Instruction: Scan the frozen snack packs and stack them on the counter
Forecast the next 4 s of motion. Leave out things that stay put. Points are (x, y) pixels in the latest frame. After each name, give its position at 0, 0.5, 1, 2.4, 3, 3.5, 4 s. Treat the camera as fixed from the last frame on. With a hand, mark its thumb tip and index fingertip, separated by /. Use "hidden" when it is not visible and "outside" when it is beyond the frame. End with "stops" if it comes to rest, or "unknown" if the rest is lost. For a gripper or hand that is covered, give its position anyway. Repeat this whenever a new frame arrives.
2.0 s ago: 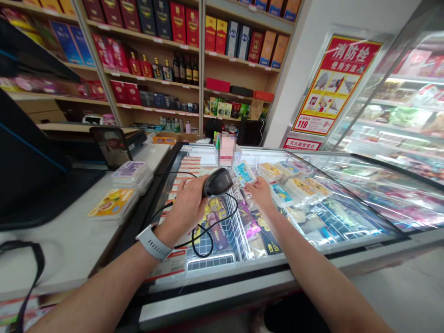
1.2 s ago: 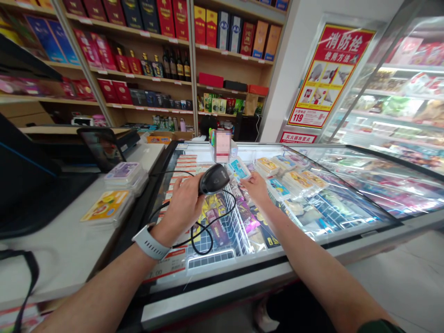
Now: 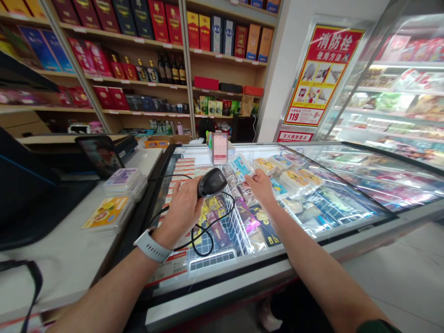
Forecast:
black handheld barcode scanner: (212, 182) (212, 181) (212, 182) (213, 184) (214, 185) (206, 189) (215, 185)
blue-label snack pack: (241, 167) (282, 184) (280, 187) (272, 185) stops
right hand: (244, 175)/(248, 177) (279, 183)/(278, 179) (286, 192)/(280, 188) (283, 192)/(278, 185) (257, 182)/(254, 175) (206, 179)/(201, 172) (121, 216)/(132, 203)

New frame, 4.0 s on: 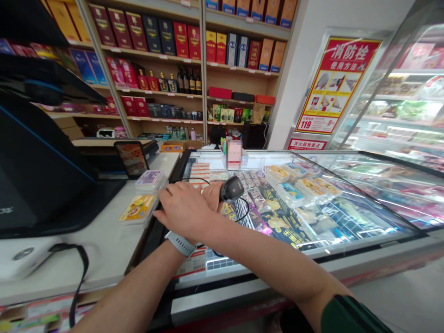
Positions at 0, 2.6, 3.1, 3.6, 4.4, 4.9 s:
yellow-label snack pack: (138, 208) (201, 187) (239, 175) (258, 173) (255, 186) (256, 185)
right hand: (154, 211)/(162, 201) (218, 193)/(210, 183) (251, 179)/(248, 173) (270, 177)/(266, 172) (264, 185)/(266, 174) (264, 185)/(265, 181)

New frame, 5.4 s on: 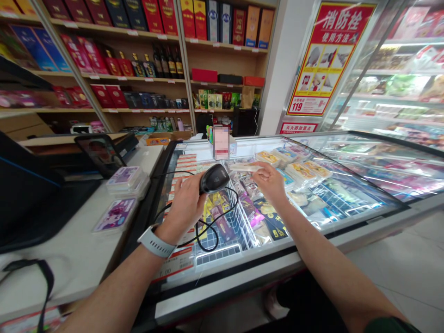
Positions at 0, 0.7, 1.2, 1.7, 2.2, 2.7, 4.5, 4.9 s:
yellow-label snack pack: (243, 167) (247, 166) (246, 166) (241, 168) (239, 168) (239, 168) (237, 168) (253, 162)
right hand: (253, 173)/(253, 167) (256, 170)/(260, 159) (251, 175)/(255, 172) (245, 177)/(250, 173) (244, 177)/(248, 173) (244, 177)/(248, 174) (241, 177)/(244, 173) (260, 171)/(263, 168)

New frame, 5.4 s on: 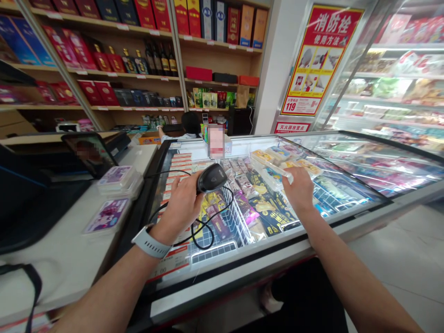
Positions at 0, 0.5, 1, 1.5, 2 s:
yellow-label snack pack: (283, 171) (276, 172) (274, 173) (274, 173) hidden
right hand: (286, 176)/(283, 172) (285, 183)/(281, 177) (284, 184)/(280, 176) (281, 182)/(277, 173) (259, 177)/(257, 169)

